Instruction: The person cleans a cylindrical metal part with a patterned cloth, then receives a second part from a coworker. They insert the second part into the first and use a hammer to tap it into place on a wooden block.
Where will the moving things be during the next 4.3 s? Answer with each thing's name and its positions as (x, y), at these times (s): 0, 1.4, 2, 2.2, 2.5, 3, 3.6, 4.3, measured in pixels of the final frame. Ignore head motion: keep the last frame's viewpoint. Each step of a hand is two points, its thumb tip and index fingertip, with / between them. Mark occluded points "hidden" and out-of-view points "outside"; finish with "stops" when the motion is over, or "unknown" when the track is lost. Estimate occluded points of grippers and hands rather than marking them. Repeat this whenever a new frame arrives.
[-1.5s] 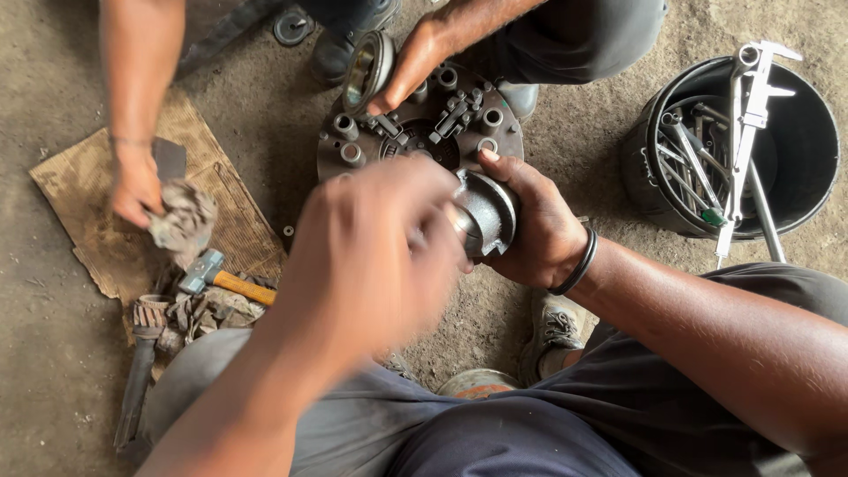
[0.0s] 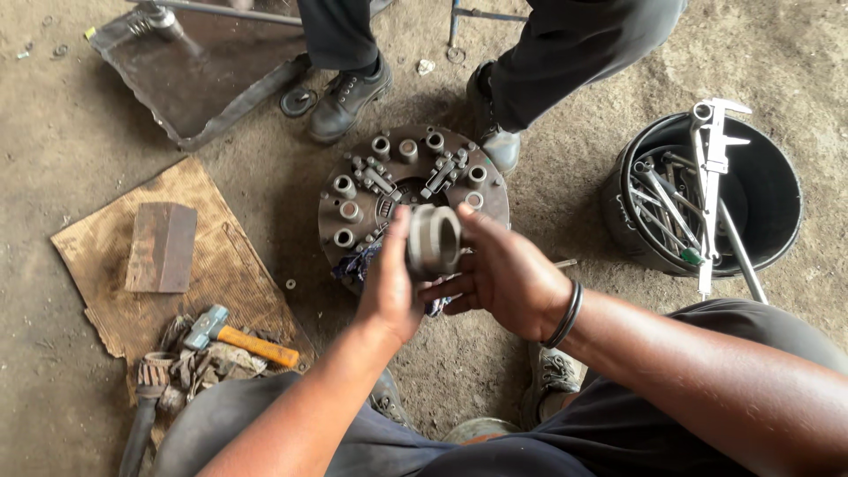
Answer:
cylindrical metal sleeve: (432, 242) (421, 247) (419, 247) (414, 241) (398, 227) (393, 221) (399, 224) (399, 224)
steel bearing ring: (393, 24) (393, 24) (393, 24) (393, 24) (393, 24) (393, 24) (393, 24) (384, 155)
left hand: (396, 214)/(443, 220) (381, 219)/(432, 221) (380, 218)/(431, 220) (370, 213)/(424, 213) (355, 203)/(407, 207) (347, 195)/(400, 203) (358, 197)/(405, 203) (357, 198)/(401, 200)
right hand: (469, 207)/(426, 245) (441, 244)/(430, 264) (442, 239)/(430, 266) (446, 227)/(430, 259) (514, 112)/(476, 134) (567, 45)/(507, 69) (554, 53)/(498, 75) (456, 143)/(465, 135)

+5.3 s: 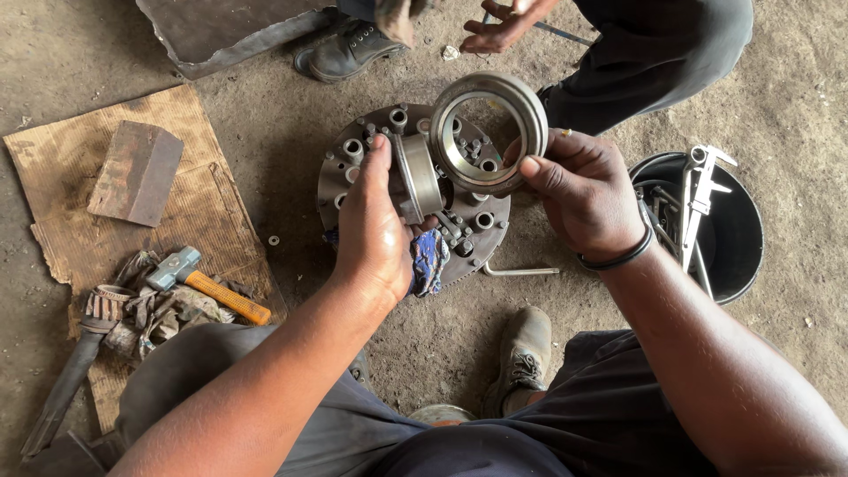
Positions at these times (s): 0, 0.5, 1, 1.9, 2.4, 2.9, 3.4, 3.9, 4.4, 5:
cylindrical metal sleeve: (416, 179) (422, 181) (416, 203) (439, 191) (440, 229) (449, 225) (479, 220) (484, 221) (491, 222) (491, 221)
steel bearing ring: (489, 133) (476, 140) (454, 166) (479, 178) (520, 212) (520, 205) (511, 202) (493, 204) (467, 211) (469, 211)
left hand: (376, 141)/(408, 146) (382, 148)/(416, 144) (389, 161)/(435, 158) (393, 166)/(454, 156) (435, 191)/(482, 196) (439, 178)/(476, 193) (493, 196)/(505, 213) (505, 210)/(506, 212) (523, 231)/(497, 201) (523, 227)/(501, 209)
right hand: (532, 163)/(514, 153) (494, 191)/(497, 166) (463, 227)/(475, 192) (443, 292)/(496, 143) (453, 293)/(516, 129) (481, 269)/(531, 118) (537, 203)/(498, 141) (542, 210)/(500, 146) (555, 221)/(514, 142) (556, 221)/(518, 142)

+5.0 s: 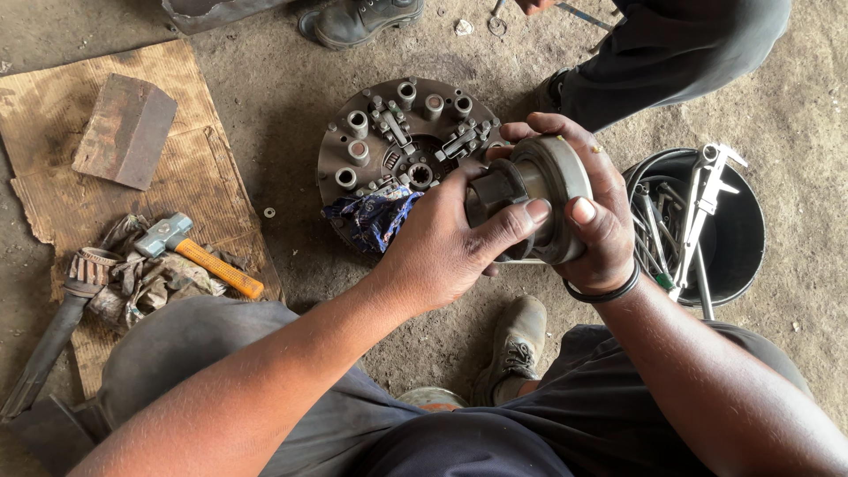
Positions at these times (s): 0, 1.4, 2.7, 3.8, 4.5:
cylindrical metal sleeve: (504, 203) (474, 214) (486, 224) (488, 227) (479, 226)
steel bearing ring: (553, 197) (483, 212) (494, 221) (493, 223) (481, 225)
left hand: (540, 211)/(512, 189) (428, 155)/(487, 156) (442, 156)/(501, 170) (444, 167)/(498, 178) (439, 170)/(489, 169)
right hand: (580, 206)/(538, 117) (467, 322)/(544, 105) (464, 309)/(558, 124) (466, 316)/(565, 124) (466, 312)/(515, 134)

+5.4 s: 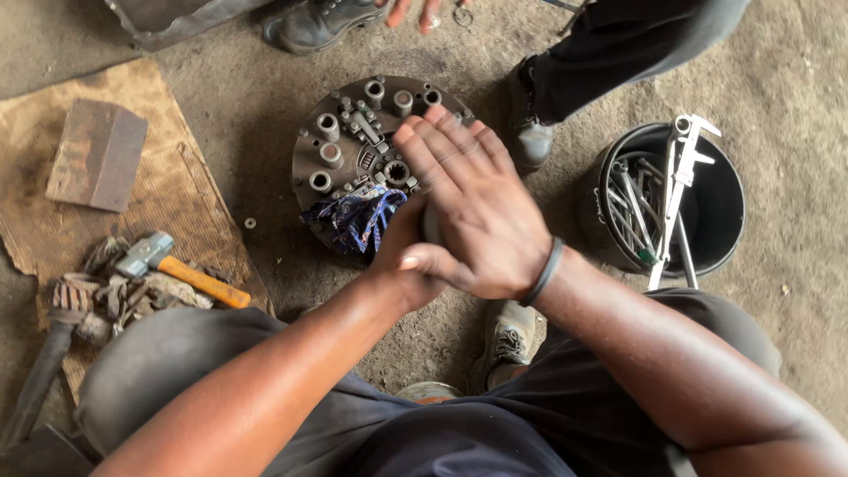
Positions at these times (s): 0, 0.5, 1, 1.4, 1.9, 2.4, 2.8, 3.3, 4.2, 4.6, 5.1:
cylindrical metal sleeve: (453, 219) (452, 218) (454, 223) (455, 218) (456, 213) (457, 207) (432, 178) (427, 113) (142, 111) (155, 171) (175, 163)
steel bearing ring: (432, 225) (456, 217) (455, 221) (430, 215) (468, 222) (461, 205) (460, 160) (450, 110) (184, 124) (192, 189) (192, 196)
left hand: (427, 184)/(471, 181) (424, 178)/(468, 186) (423, 178)/(467, 182) (420, 176)/(466, 172) (426, 180)/(481, 187) (413, 167)/(458, 168) (392, 129)/(437, 141) (437, 103)/(384, 70) (38, 97)/(110, 54) (38, 159)/(116, 125) (33, 142)/(108, 108)
right hand: (392, 255)/(406, 103) (489, 168)/(514, 4) (479, 195)/(464, 92) (412, 243)/(407, 117) (409, 211)/(414, 82) (494, 108)/(469, 71) (486, 117)/(428, 104) (493, 39)/(400, 56) (148, 10)/(166, 37) (166, 111)/(168, 122) (183, 138)/(177, 145)

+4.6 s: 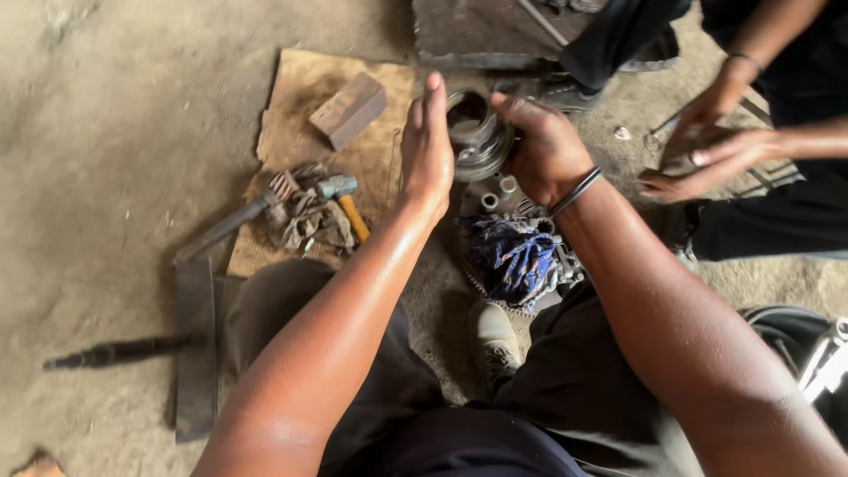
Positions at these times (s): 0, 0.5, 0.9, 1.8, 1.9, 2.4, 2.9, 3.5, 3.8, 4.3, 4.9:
cylindrical metal sleeve: (468, 122) (476, 124) (477, 131) (514, 200) (511, 193) (503, 192) (488, 209) (391, 208) (382, 213) (388, 225) (388, 225)
steel bearing ring: (480, 143) (469, 147) (459, 149) (493, 207) (491, 200) (486, 195) (476, 211) (390, 212) (380, 217) (387, 231) (387, 231)
wooden block: (348, 110) (348, 110) (348, 110) (339, 100) (339, 101) (366, 115) (391, 208) (374, 225) (364, 221) (340, 238) (340, 238)
hammer with orange handle: (347, 207) (347, 207) (347, 207) (347, 207) (347, 207) (347, 207) (347, 207) (347, 207) (347, 207) (334, 210) (329, 214)
left hand: (430, 82)/(432, 88) (429, 72)/(432, 76) (425, 66)/(426, 65) (335, 130)/(295, 97) (333, 131)/(292, 92) (383, 152)/(340, 133) (401, 251)/(370, 231) (377, 259)/(349, 228) (384, 258)/(350, 231) (346, 242)/(326, 248) (329, 246)/(308, 238)
right hand: (503, 94)/(487, 101) (486, 114)/(472, 116) (482, 114)/(469, 113) (522, 193)/(510, 186) (518, 185)/(508, 179) (511, 186)/(506, 175) (496, 204)/(488, 189) (396, 203)/(398, 196) (384, 215)/(392, 194) (435, 221)/(443, 221) (438, 239)/(445, 238)

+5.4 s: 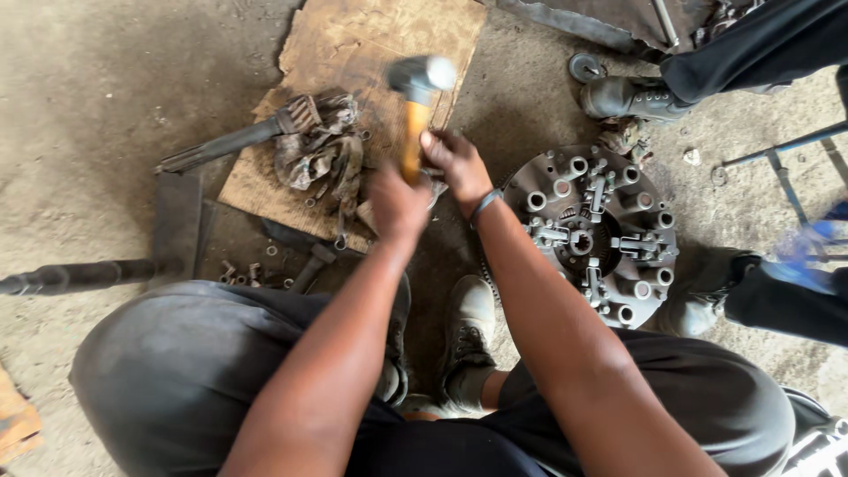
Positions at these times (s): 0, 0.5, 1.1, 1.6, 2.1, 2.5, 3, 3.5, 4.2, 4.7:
cylindrical metal sleeve: (421, 189) (422, 180) (425, 191) (425, 191) (425, 190) (425, 186) (425, 187) (431, 180) stops
hammer with orange handle: (416, 117) (458, 187) (453, 190) (450, 173) (455, 148) (445, 161) (450, 170) (469, 175) (470, 191) (482, 195)
left hand: (418, 176)/(401, 170) (431, 211)/(399, 164) (436, 210)/(408, 172) (437, 204)/(407, 173) (437, 207)/(407, 172) (439, 206)/(408, 171) (437, 211)/(404, 168) (418, 170)/(404, 172) (423, 169)/(406, 178) (426, 170)/(401, 178)
right hand: (428, 141)/(431, 144) (444, 195)/(460, 187) (439, 191)/(458, 180) (439, 180)/(459, 172) (442, 154)/(463, 146) (441, 170)/(460, 155) (444, 181)/(463, 172) (452, 187)/(472, 177) (449, 195)/(467, 185) (459, 201)/(479, 193)

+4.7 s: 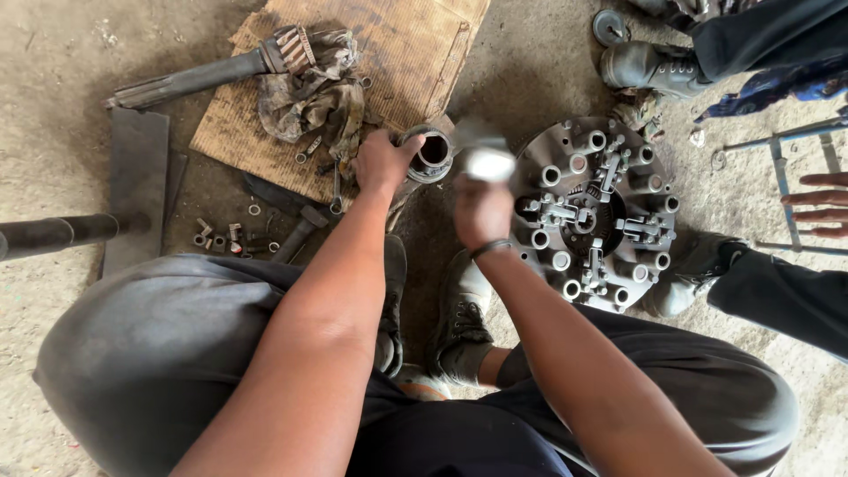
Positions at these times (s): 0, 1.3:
steel bearing ring: (428, 159) (429, 142)
left hand: (423, 139)/(393, 144) (429, 163)/(398, 112)

